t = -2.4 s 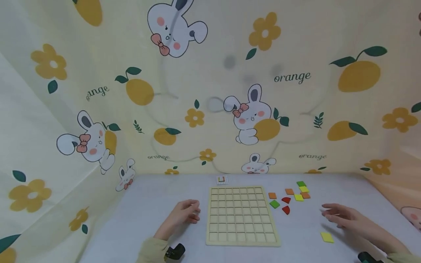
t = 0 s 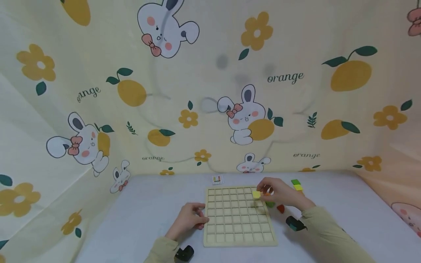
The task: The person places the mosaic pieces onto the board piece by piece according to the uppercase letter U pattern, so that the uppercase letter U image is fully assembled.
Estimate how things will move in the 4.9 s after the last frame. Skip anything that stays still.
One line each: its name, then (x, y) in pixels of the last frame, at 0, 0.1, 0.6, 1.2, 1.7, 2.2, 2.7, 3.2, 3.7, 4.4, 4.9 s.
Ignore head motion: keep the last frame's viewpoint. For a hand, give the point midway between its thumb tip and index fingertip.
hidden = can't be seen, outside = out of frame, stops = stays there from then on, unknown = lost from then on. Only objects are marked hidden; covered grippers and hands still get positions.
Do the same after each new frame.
yellow square tile: (257, 194) (251, 195) (229, 198) (222, 198) stops
yellow square tile: (293, 196) (293, 196) (293, 196) (293, 196) (293, 196) (293, 196) (293, 196) (293, 196) (293, 196) (294, 197) (266, 185)
right hand: (262, 195) (257, 195) (235, 199) (227, 198) (225, 197) (224, 197) (243, 189) (287, 193) (298, 199) (297, 196) (269, 186)

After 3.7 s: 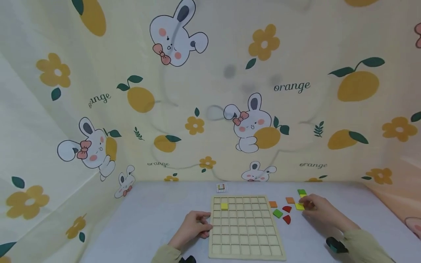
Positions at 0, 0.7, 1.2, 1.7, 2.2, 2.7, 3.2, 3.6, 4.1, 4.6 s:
yellow square tile: (299, 207) (300, 207) (272, 193) (231, 204) (225, 212) stops
right hand: (304, 208) (304, 206) (274, 194) (235, 203) (228, 212) (228, 213) (229, 211) (253, 197) (302, 188) (306, 192)

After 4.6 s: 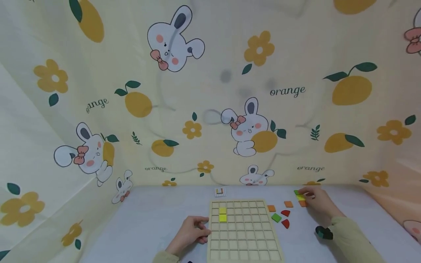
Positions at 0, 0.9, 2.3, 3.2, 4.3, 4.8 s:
yellow square tile: (301, 197) (297, 198) (292, 191) (239, 210) (223, 226) (223, 225)
right hand: (305, 196) (301, 198) (297, 193) (244, 210) (228, 225) (227, 224)

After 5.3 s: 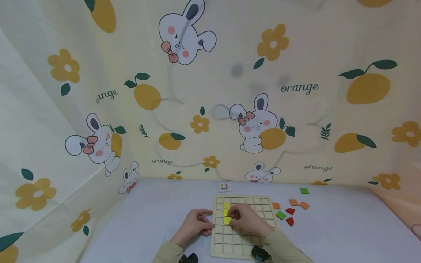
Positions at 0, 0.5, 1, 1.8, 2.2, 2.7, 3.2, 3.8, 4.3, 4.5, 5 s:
red quarter-circle tile: (290, 221) (290, 221) (290, 221) (290, 221) (290, 221) (291, 218) (292, 218) (261, 212) (235, 221) (232, 222) (230, 225)
right hand: (231, 219) (241, 216) (287, 212) (293, 220) (293, 221) (294, 223) (296, 216) (267, 208) (240, 217) (238, 219) (235, 221)

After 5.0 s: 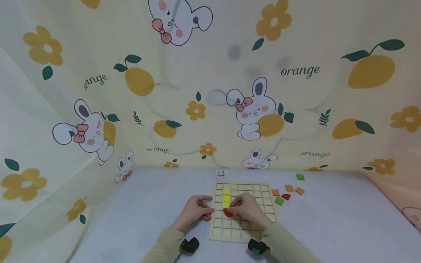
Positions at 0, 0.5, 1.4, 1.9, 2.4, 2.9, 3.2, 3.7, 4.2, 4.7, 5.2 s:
right hand: (232, 209) (232, 211) (232, 213) (233, 213) (252, 203) (286, 194) (290, 194) (285, 203) (283, 201) (285, 202) (284, 197)

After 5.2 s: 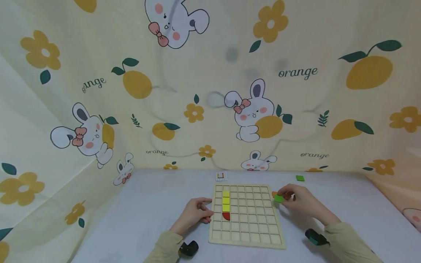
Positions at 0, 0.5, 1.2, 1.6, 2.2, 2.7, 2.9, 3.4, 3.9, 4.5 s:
green square tile: (278, 199) (256, 204) (238, 218) (235, 216) stops
right hand: (284, 198) (261, 203) (243, 216) (239, 216) (239, 216) (244, 212) (255, 207) (288, 186) (300, 180) (301, 180)

